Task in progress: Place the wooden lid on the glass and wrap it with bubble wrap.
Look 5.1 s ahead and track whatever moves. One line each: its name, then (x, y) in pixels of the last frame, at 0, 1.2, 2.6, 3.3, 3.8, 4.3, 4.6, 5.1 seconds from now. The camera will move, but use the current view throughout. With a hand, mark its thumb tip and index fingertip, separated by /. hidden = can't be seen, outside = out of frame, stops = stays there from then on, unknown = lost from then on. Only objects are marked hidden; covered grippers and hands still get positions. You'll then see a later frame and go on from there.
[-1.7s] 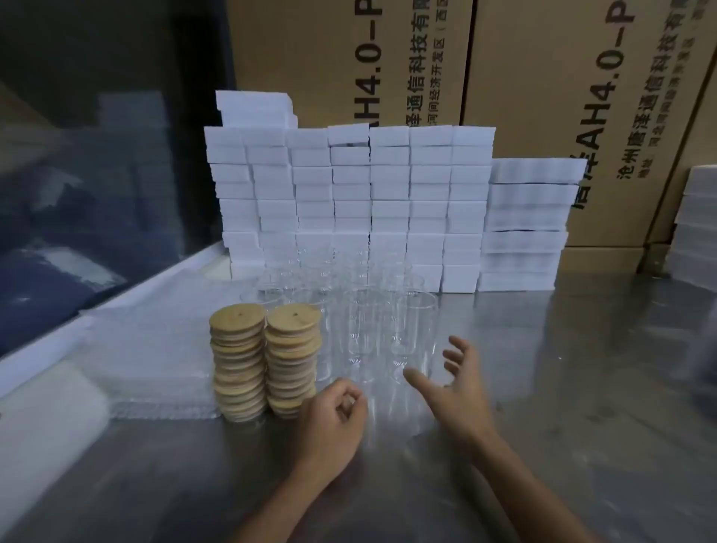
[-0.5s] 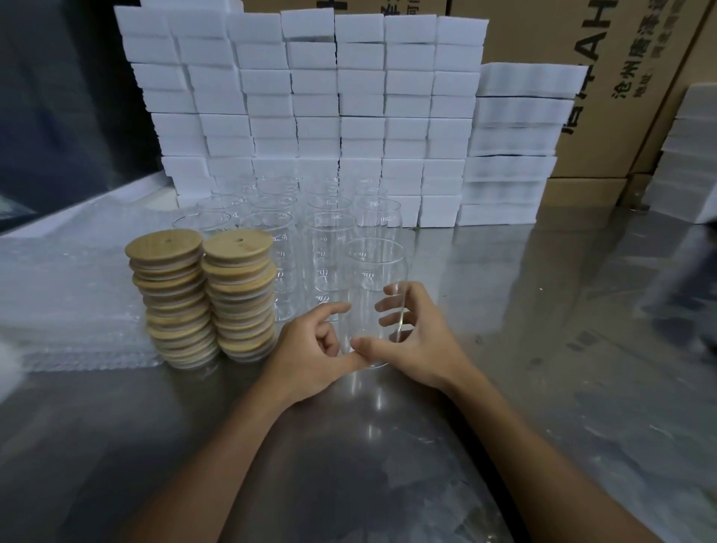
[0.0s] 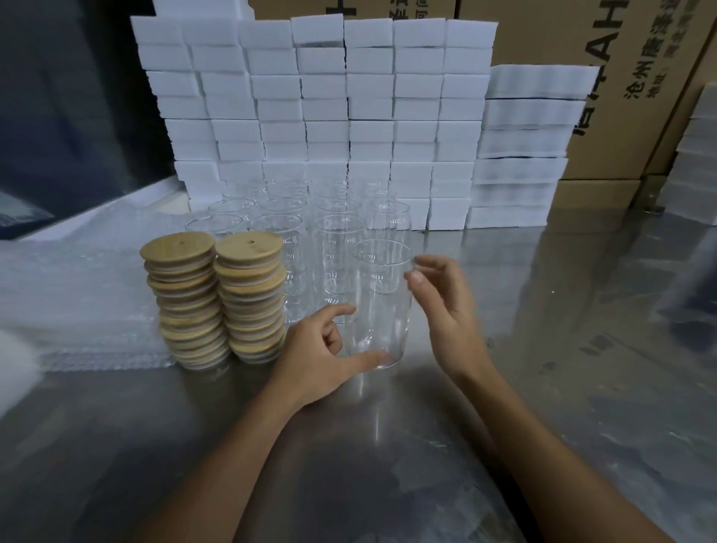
clear drinking glass: (381, 302) (369, 314) (379, 313) (379, 296) (383, 309) (380, 305) (397, 297) (395, 298)
round wooden lid: (249, 246) (330, 209) (410, 259) (396, 243) (394, 245) (380, 253) (397, 244) (398, 243)
left hand: (391, 351)/(361, 301) (388, 355)/(359, 305) (374, 349)/(357, 298) (387, 344)/(355, 286) (394, 349)/(363, 295) (389, 356)/(361, 299) (385, 342)/(346, 281) (263, 137)/(256, 142)
right hand: (410, 277)/(408, 264) (311, 214)/(333, 204) (403, 250)/(403, 255) (397, 248)/(396, 240) (359, 314)/(379, 251) (347, 333)/(373, 280) (363, 306)/(400, 263) (365, 305)/(404, 262)

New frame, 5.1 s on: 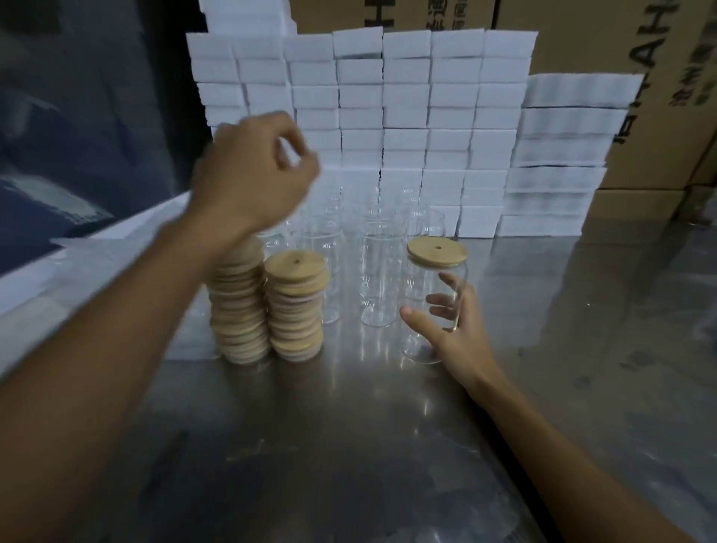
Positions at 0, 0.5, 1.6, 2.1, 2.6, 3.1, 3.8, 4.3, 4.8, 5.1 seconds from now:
clear drinking glass: (431, 305) (438, 301) (444, 308) (444, 308) (444, 308) (444, 308) (504, 255) (532, 162) (488, 223) (506, 229)
round wooden lid: (436, 251) (444, 249) (451, 246) (451, 246) (451, 246) (451, 246) (548, 189) (625, 82) (570, 176) (582, 175)
bubble wrap bag: (106, 257) (155, 285) (385, 224) (373, 363) (381, 379) (376, 384) (380, 404) (471, 348) (471, 396) (456, 365)
left hand: (318, 151)/(310, 155) (201, 258)/(190, 254) (401, 267)/(397, 274) (429, 295)/(404, 324) (398, 296)/(400, 304) (373, 292)/(381, 310) (412, 348)/(418, 354) (456, 324)/(459, 284) (458, 344)/(447, 279) (430, 343)/(422, 279)
right hand: (403, 310)/(440, 269) (408, 304)/(450, 269) (482, 257)/(481, 239) (438, 284)/(435, 280) (406, 303)/(425, 315) (422, 288)/(479, 233) (463, 283)/(476, 258) (508, 154)/(461, 196) (474, 202)/(427, 241) (469, 215)/(443, 243)

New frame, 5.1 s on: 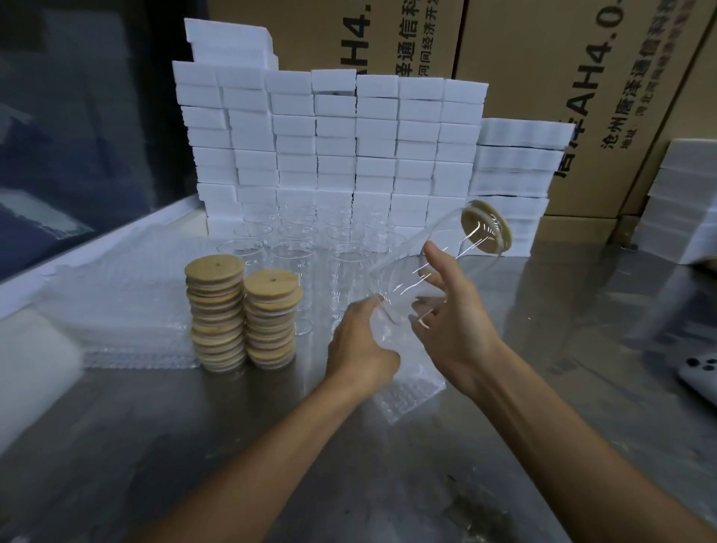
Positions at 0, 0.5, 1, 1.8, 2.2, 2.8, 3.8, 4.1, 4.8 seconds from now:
clear drinking glass: (435, 264) (406, 288) (395, 297) (362, 337) (351, 335) (346, 333) (360, 326) (363, 325) (423, 315)
round wooden lid: (486, 227) (428, 230) (409, 241) (377, 278) (365, 289) (349, 284) (365, 276) (368, 275) (431, 271)
bubble wrap bag: (406, 369) (391, 372) (381, 372) (361, 348) (351, 335) (350, 322) (357, 315) (359, 314) (424, 299)
left hand: (388, 352)/(383, 297) (375, 346)/(363, 283) (369, 351)/(361, 296) (363, 313)/(368, 282) (362, 278)/(368, 257) (351, 227)/(348, 253) (343, 267)/(338, 250) (336, 254)/(337, 264) (381, 275)/(369, 267)
right hand: (414, 249)/(396, 269) (366, 312)/(395, 266) (403, 244)/(389, 273) (372, 280)/(380, 285) (369, 272)/(391, 266) (369, 298)/(412, 272) (395, 264)/(389, 265) (364, 307)/(393, 281) (387, 349)/(416, 319)

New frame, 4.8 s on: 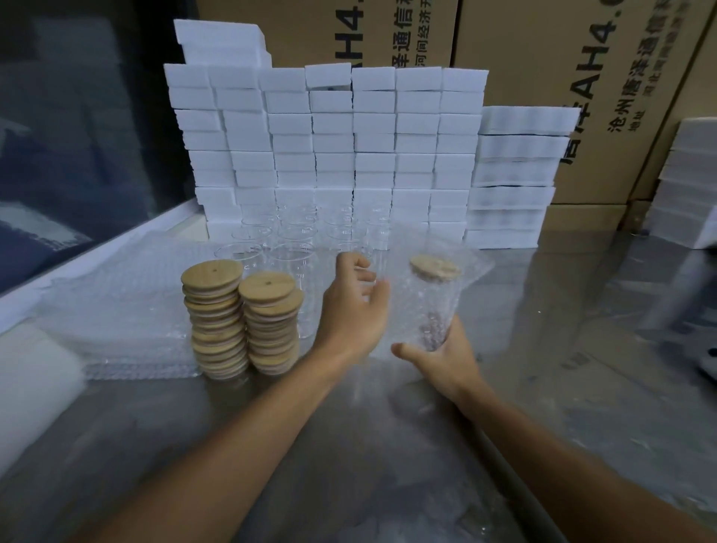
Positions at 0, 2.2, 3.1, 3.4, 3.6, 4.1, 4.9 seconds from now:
clear drinking glass: (428, 313) (415, 226) (408, 239) stops
round wooden lid: (435, 268) (420, 201) stops
bubble wrap bag: (429, 297) (416, 220) (409, 235) stops
clear drinking glass: (351, 282) (351, 282) (351, 282) (351, 282) (355, 293) (370, 309) (358, 314)
left hand: (383, 274)/(370, 266) (399, 374)/(398, 366) (366, 340)/(345, 306) (362, 340)/(322, 301) (362, 341)/(331, 303) (379, 343)/(347, 315) (390, 350)/(345, 309)
right hand: (392, 350)/(422, 317) (408, 245)/(444, 241) (385, 302)/(390, 302) (361, 311)/(369, 294) (378, 301)/(375, 296) (394, 307)/(386, 311) (397, 320)/(393, 321)

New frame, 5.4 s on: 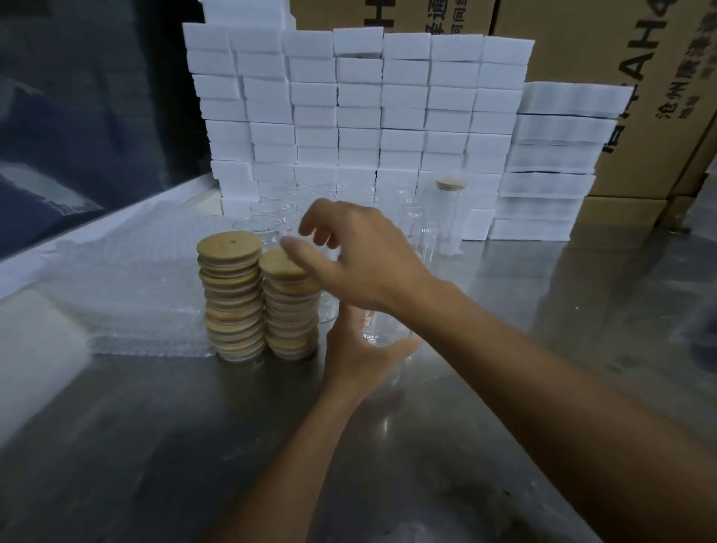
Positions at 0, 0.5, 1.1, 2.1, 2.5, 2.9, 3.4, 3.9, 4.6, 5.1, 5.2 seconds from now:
clear drinking glass: (384, 325) (393, 291) (395, 303) (399, 309) (405, 294) (423, 325) (412, 309) stops
round wooden lid: (282, 263) (284, 254) (401, 241) (399, 242) (421, 237) (428, 246) (427, 258) (415, 254) stops
bubble wrap bag: (129, 278) (129, 278) (129, 278) (129, 278) (129, 278) (129, 278) (129, 278) (129, 278) (129, 278) (129, 278) (154, 295)
left hand: (417, 338)/(381, 300) (392, 340)/(376, 318) (427, 331)/(377, 283) (419, 326)/(385, 284) (428, 327)/(371, 272) (426, 347)/(434, 307) (443, 339)/(398, 283) (425, 352)/(382, 291) (385, 211)/(379, 207) (220, 233)/(204, 232) (208, 245)/(190, 242)
right hand: (284, 239)/(302, 234) (263, 260)/(290, 245) (377, 238)/(386, 237) (397, 234)/(395, 236) (387, 232)/(389, 229) (412, 242)/(395, 241) (385, 286)/(415, 248) (378, 334)/(405, 295) (467, 336)/(466, 332) stops

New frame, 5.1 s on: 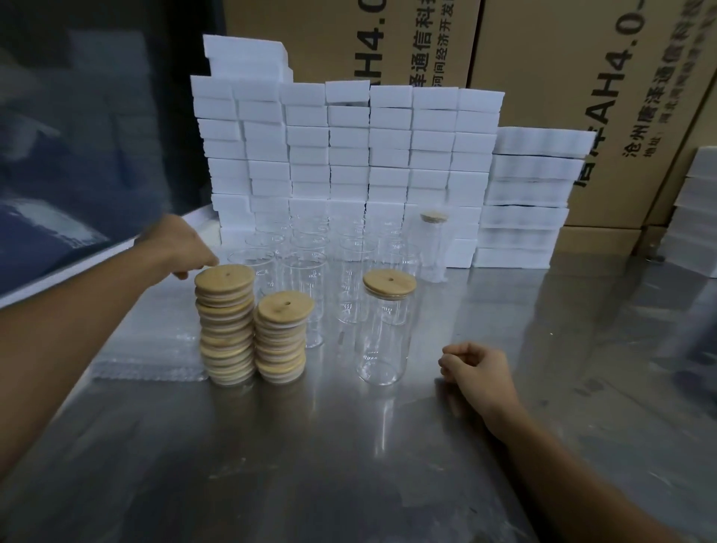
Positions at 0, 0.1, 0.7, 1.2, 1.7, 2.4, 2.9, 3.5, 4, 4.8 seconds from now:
clear drinking glass: (385, 334) (385, 334) (385, 334) (385, 334) (385, 334) (385, 334) (445, 277) (446, 271) (436, 293) (407, 321)
round wooden lid: (389, 282) (389, 282) (389, 282) (389, 282) (389, 282) (389, 282) (466, 223) (498, 242) (463, 234) (416, 270)
bubble wrap bag: (151, 319) (151, 319) (186, 262) (352, 271) (355, 372) (366, 381) (389, 396) (431, 372) (410, 369) (402, 363)
left hand: (217, 264)/(202, 263) (205, 276)/(188, 273) (199, 230)/(185, 236) (348, 258)/(338, 260) (363, 255)/(358, 302) (346, 311)/(339, 305) (381, 355)/(395, 351) (405, 342)/(411, 320) (390, 354)/(393, 307) (386, 363)/(381, 316)
right hand: (447, 362)/(444, 359) (447, 362)/(444, 359) (446, 355)/(441, 352) (407, 207)/(396, 244) (372, 304)/(381, 305) (379, 318)/(420, 280) (406, 276)/(440, 265) (448, 244)/(415, 276) (408, 292)/(423, 275) (373, 309)/(385, 287)

